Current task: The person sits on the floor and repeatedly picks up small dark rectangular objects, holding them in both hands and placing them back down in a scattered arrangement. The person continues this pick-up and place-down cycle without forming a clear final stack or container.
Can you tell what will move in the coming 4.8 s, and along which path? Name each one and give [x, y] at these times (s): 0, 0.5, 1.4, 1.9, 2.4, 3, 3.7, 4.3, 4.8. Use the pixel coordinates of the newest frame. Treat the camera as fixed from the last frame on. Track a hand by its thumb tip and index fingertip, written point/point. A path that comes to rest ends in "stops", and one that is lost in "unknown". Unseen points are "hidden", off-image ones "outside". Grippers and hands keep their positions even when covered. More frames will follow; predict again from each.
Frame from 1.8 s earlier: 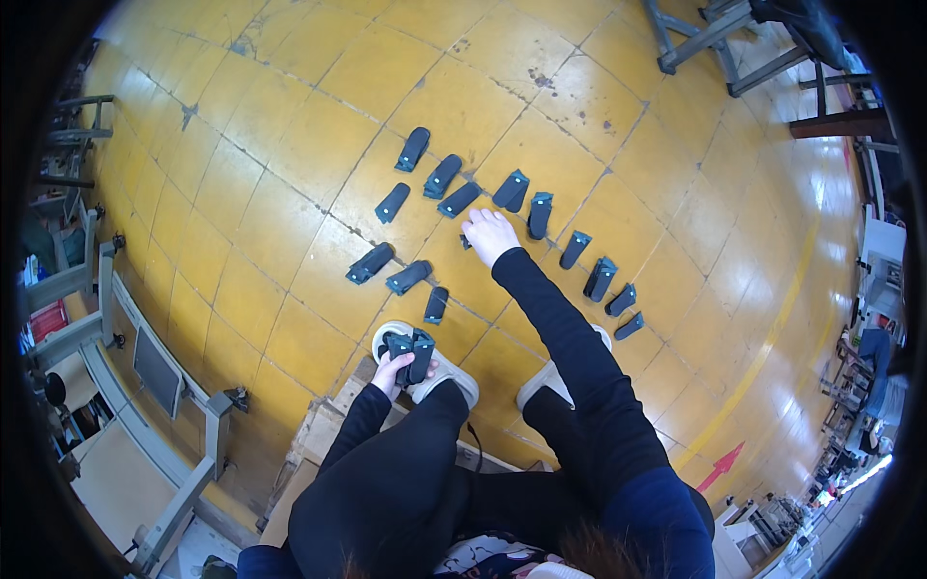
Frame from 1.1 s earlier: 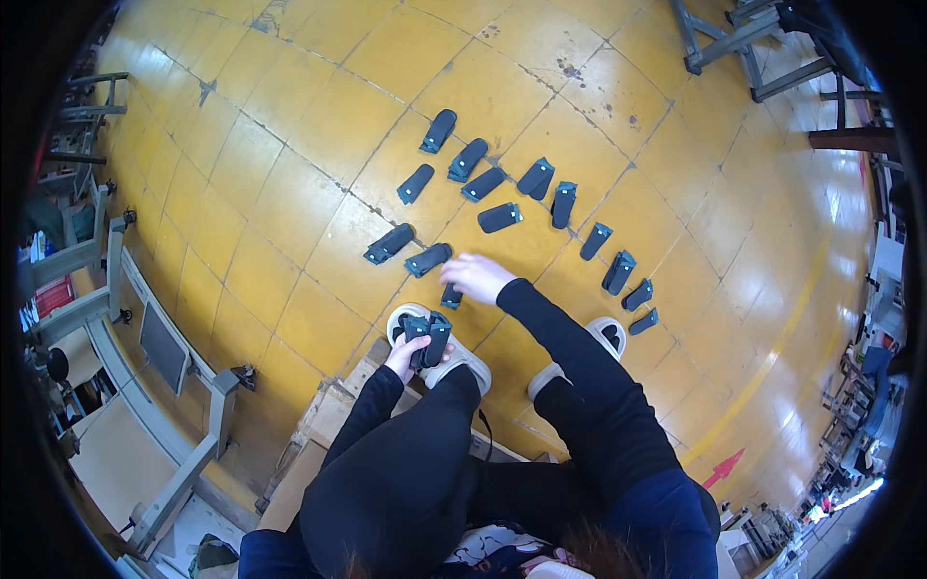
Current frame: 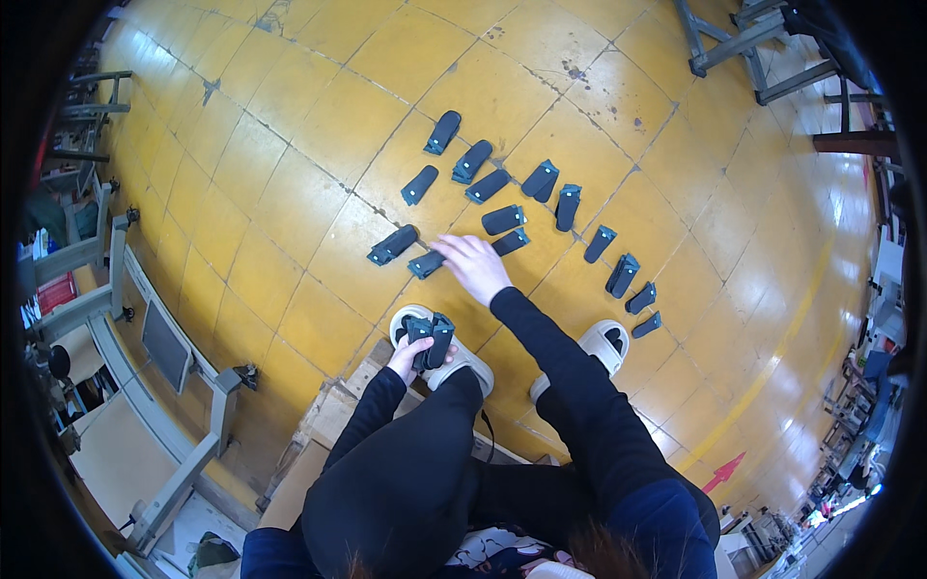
dark fabric piece with teal end: [427, 262] [453, 232] [526, 145] stops
small stack of dark fabric pieces: [394, 245] [394, 245] [394, 245] [394, 245] [394, 245] [416, 239] [445, 229] stops
dark fabric piece with teal end: hidden hidden hidden hidden hidden [409, 254] [409, 254] [409, 245] [442, 238]
right hand: [450, 263]/[440, 247] [453, 243]/[462, 236] [494, 187]/[493, 172] [491, 187]/[491, 184] [450, 218]/[441, 200] [417, 248]/[415, 235] [443, 238]/[446, 246] [403, 261]/[401, 254] [442, 235]/[449, 226]

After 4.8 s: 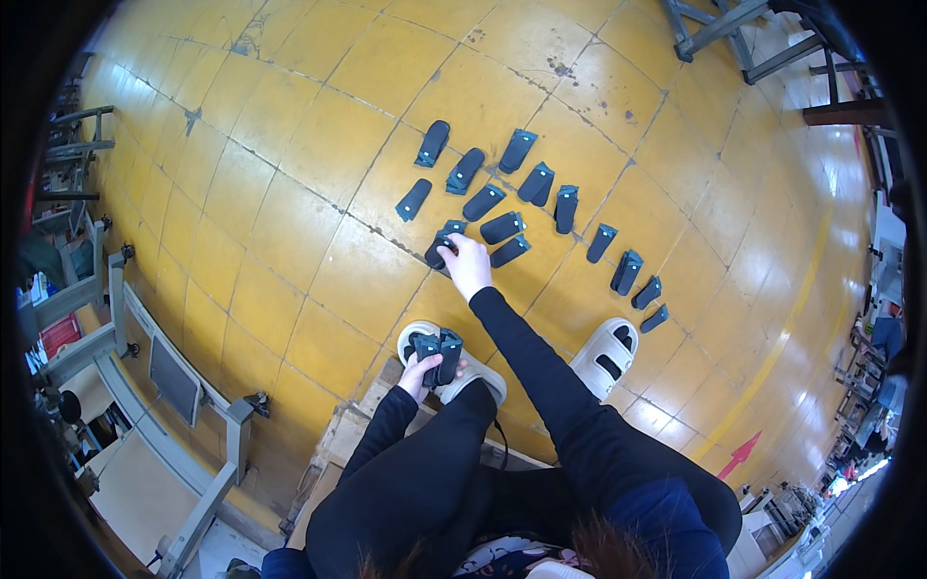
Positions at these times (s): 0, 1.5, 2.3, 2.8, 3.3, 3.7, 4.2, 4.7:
bundle of dark fabric pieces: [437, 356] [436, 358] [436, 357] [437, 358] [437, 353] [461, 314] [621, 416] [534, 339]
dark fabric piece with teal end: [432, 143] [432, 143] [432, 143] [439, 145] [434, 165] stops
left hand: [439, 356]/[452, 346] [439, 359]/[451, 348] [439, 358]/[451, 348] [440, 358]/[452, 350] [439, 354]/[452, 345] [450, 326]/[484, 295] [622, 420]/[639, 355] [547, 356]/[558, 313]
right hand: [440, 248]/[447, 239] [455, 178]/[450, 174] [465, 164]/[478, 147] [434, 154]/[425, 149] [462, 141]/[472, 132] [647, 360]/[640, 350] [668, 431]/[688, 411] [597, 375]/[610, 356]

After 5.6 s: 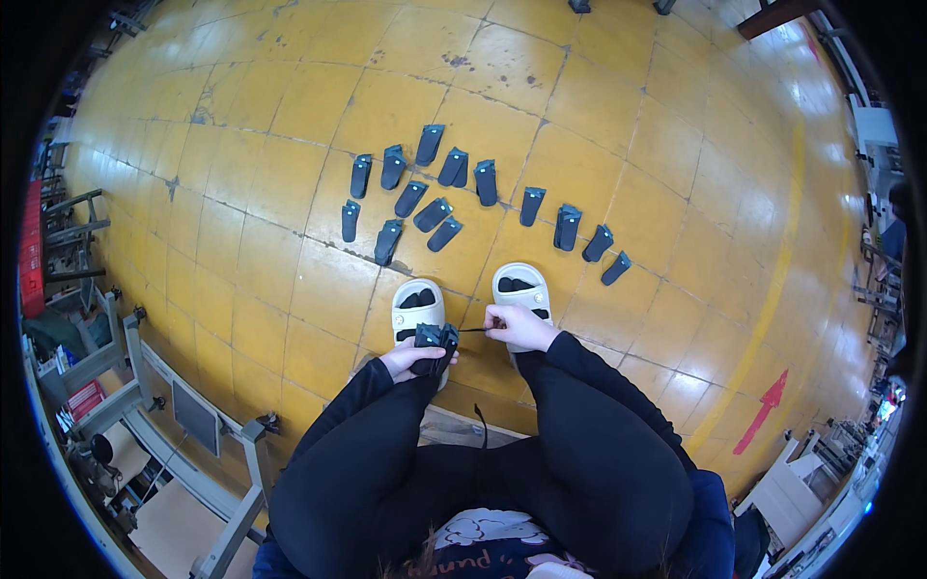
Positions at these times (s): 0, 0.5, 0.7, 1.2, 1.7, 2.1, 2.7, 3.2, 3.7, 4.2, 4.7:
dark fabric piece with teal end: [475, 330] [475, 324] [474, 324] [474, 324] [471, 324] [473, 325] [475, 325] [476, 324] [477, 325] [478, 283] [481, 254]
left hand: [444, 352]/[452, 344] [432, 349]/[444, 342] [429, 350]/[442, 342] [425, 349]/[439, 340] [424, 348]/[437, 341] [425, 348]/[438, 340] [431, 348]/[445, 346] [431, 348]/[447, 342] [432, 346]/[449, 341] [433, 349]/[450, 343] [421, 342]/[443, 340]
right hand: [489, 333]/[492, 327] [487, 325]/[488, 321] [486, 325]/[486, 320] [484, 323]/[483, 318] [483, 323]/[481, 318] [485, 323]/[481, 318] [489, 324]/[486, 320] [492, 323]/[488, 319] [492, 322]/[488, 318] [493, 281]/[487, 278] [498, 258]/[492, 246]

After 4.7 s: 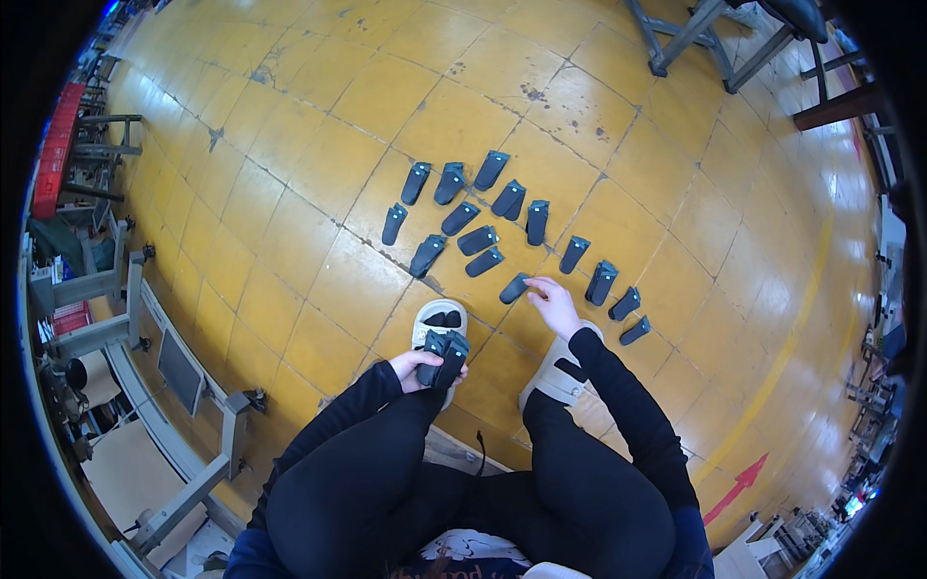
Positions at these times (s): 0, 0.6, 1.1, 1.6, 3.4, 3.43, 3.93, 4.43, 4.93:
bundle of dark fabric pieces: [442, 359] [450, 333] [452, 334] [452, 340] [455, 346] [455, 346] [448, 340] [439, 317] [446, 306]
dark fabric piece with teal end: hidden hidden [470, 338] [472, 345] [479, 360] [484, 358] [532, 266] [497, 172] [492, 170]
left hand: [440, 360]/[460, 362] [450, 340]/[470, 318] [454, 341]/[460, 317] [460, 346]/[467, 331] [460, 351]/[468, 341] [460, 351]/[468, 341] [452, 344]/[462, 337] [436, 317]/[455, 311] [448, 308]/[461, 293]
right hand: [530, 296]/[527, 282] [509, 312]/[504, 300] [481, 344]/[483, 325] [482, 348]/[482, 332] [496, 356]/[491, 349] [499, 352]/[495, 345] [546, 259]/[540, 247] [506, 162]/[505, 151] [486, 304]/[484, 293]

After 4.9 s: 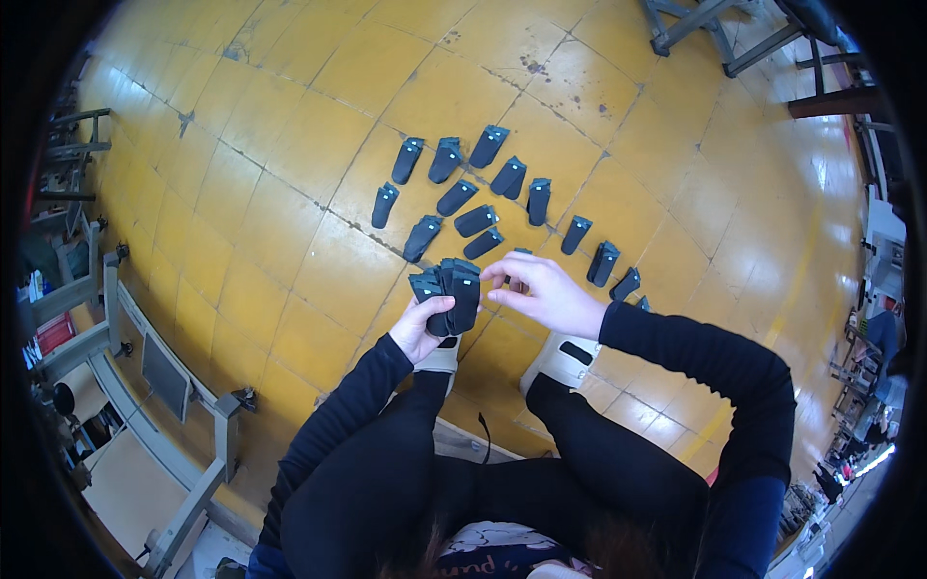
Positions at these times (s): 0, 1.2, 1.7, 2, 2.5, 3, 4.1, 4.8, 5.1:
bundle of dark fabric pieces: [448, 295] [441, 322] [435, 322] [437, 321] [441, 323] [470, 330] [455, 320] [395, 295] [396, 291]
dark fabric piece with teal end: hidden [582, 298] [572, 312] [576, 308] [569, 322] [504, 323] [476, 320] [422, 237] [423, 236]
left hand: [451, 298]/[462, 280] [445, 327]/[455, 317] [441, 325]/[450, 315] [441, 325]/[450, 314] [445, 324]/[456, 316] [475, 339]/[490, 314] [458, 328]/[475, 299] [398, 296]/[405, 281] [402, 292]/[404, 275]
right hand: [495, 294]/[491, 282] [593, 292]/[592, 288] [584, 306]/[582, 301] [588, 303]/[586, 300] [576, 311]/[576, 306] [522, 316]/[518, 310] [495, 299]/[491, 291] [432, 233]/[430, 229] [422, 261]/[422, 255]

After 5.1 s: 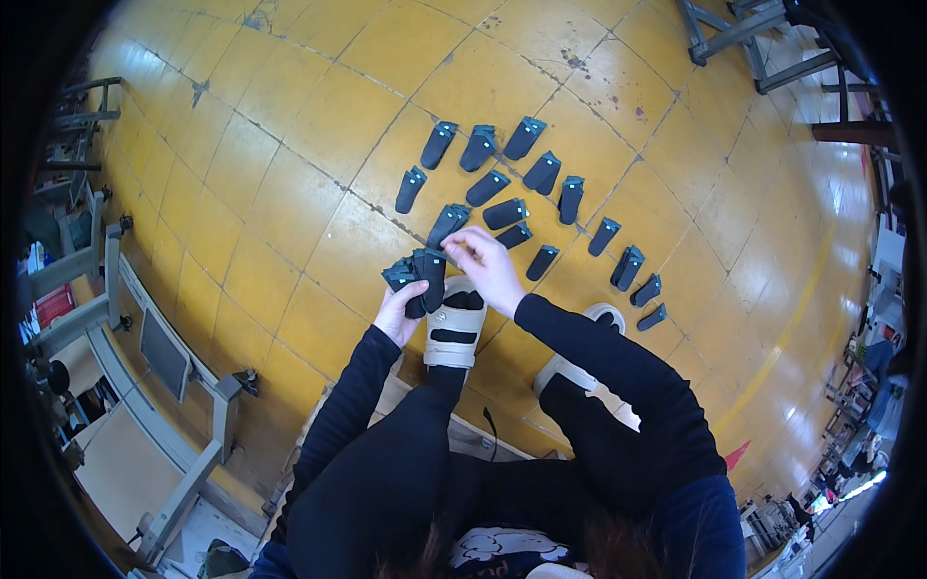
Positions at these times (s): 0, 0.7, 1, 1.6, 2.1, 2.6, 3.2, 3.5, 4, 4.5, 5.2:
bundle of dark fabric pieces: [417, 281] [414, 278] [423, 279] [499, 296] [507, 307] [500, 309] [498, 322] [494, 324] [454, 314] [458, 312] [441, 278]
dark fabric piece with teal end: hidden [438, 279] [463, 276] [531, 326] [576, 306] [530, 328] [581, 340] [578, 332] [592, 326] [597, 324] [481, 163]
left hand: [425, 283]/[426, 264] [424, 280]/[423, 259] [430, 282]/[434, 258] [506, 312]/[510, 280] [518, 322]/[519, 291] [511, 321]/[512, 295] [509, 337]/[513, 314] [508, 337]/[515, 319] [466, 319]/[469, 306] [470, 314]/[473, 306] [444, 275]/[451, 260]
right hand: [448, 252]/[448, 246] [448, 265]/[452, 260] [474, 268]/[477, 262] [542, 329]/[547, 323] [584, 295]/[586, 278] [533, 316]/[531, 310] [587, 348]/[590, 342] [590, 340]/[587, 332] [604, 333]/[595, 325] [609, 328]/[601, 324] [485, 165]/[490, 157]

